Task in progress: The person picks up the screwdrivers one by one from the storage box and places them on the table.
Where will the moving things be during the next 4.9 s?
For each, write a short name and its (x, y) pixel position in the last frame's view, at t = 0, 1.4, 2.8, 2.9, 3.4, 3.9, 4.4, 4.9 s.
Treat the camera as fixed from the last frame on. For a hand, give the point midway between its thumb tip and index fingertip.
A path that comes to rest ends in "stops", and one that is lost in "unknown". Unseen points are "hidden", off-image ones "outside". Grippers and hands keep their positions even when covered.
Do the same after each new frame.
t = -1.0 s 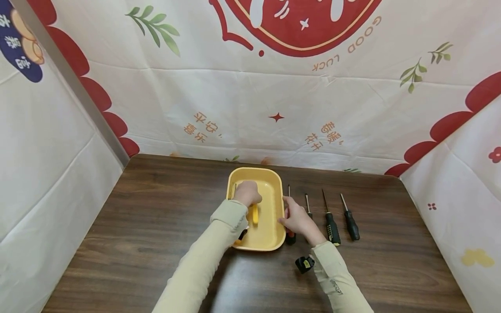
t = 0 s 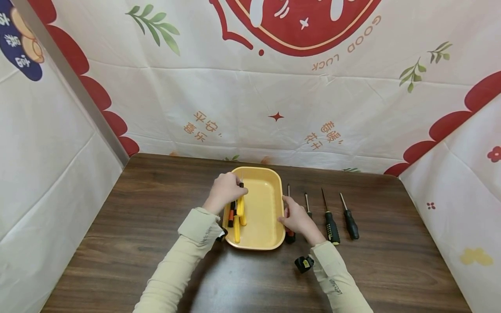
yellow-handled screwdriver: (240, 202) (213, 209) (215, 213) stops
left hand: (248, 190) (223, 197) (226, 202) (225, 203) (225, 206) stops

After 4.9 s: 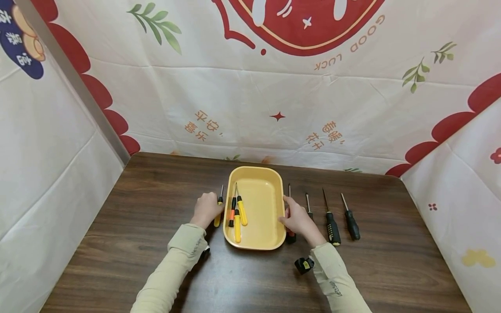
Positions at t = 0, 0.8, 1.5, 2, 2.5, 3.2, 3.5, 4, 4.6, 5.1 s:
left hand: (227, 207) (223, 204) (247, 187) (255, 191) (255, 194) (256, 193) (256, 196) (256, 200) stops

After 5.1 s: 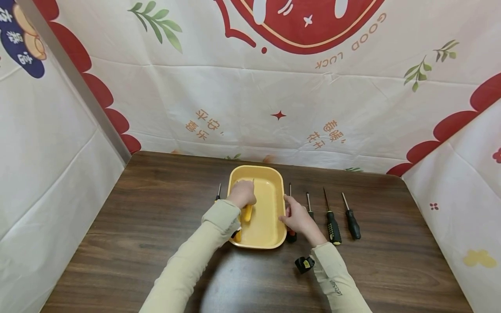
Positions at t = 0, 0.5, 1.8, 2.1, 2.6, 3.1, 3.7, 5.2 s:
yellow-handled screwdriver: (249, 210) (249, 208) (202, 194) (197, 196) (199, 201) (202, 204) stops
left hand: (258, 199) (257, 200) (210, 188) (208, 189) (211, 192) (213, 196) stops

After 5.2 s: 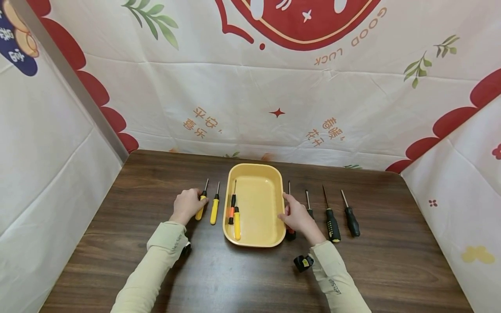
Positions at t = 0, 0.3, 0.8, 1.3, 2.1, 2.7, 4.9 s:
left hand: (214, 198) (213, 197) (212, 192) (224, 186) (249, 195) (254, 198) unknown

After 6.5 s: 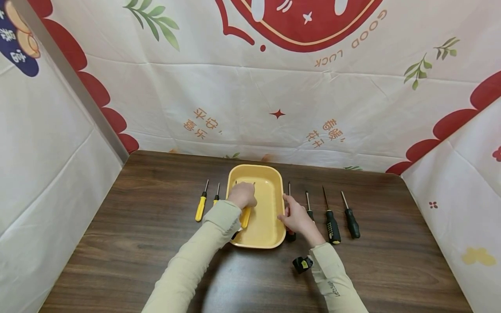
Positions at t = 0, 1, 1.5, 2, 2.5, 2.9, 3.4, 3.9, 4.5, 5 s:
yellow-handled screwdriver: (247, 215) (246, 208) (240, 206) (231, 201) (212, 198) (202, 196) (193, 197) (187, 200) stops
left hand: (258, 201) (256, 195) (249, 193) (239, 188) (222, 187) (211, 186) (204, 189) (199, 191) stops

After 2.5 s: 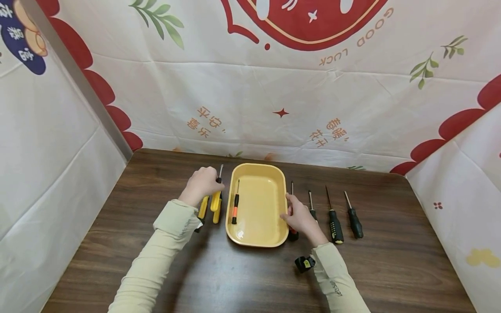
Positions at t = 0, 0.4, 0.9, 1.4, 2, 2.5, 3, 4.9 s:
yellow-handled screwdriver: (216, 197) (205, 195) (196, 195) (191, 198) stops
left hand: (225, 186) (214, 185) (207, 187) (202, 190) (203, 191) (202, 193) (203, 194) (205, 190)

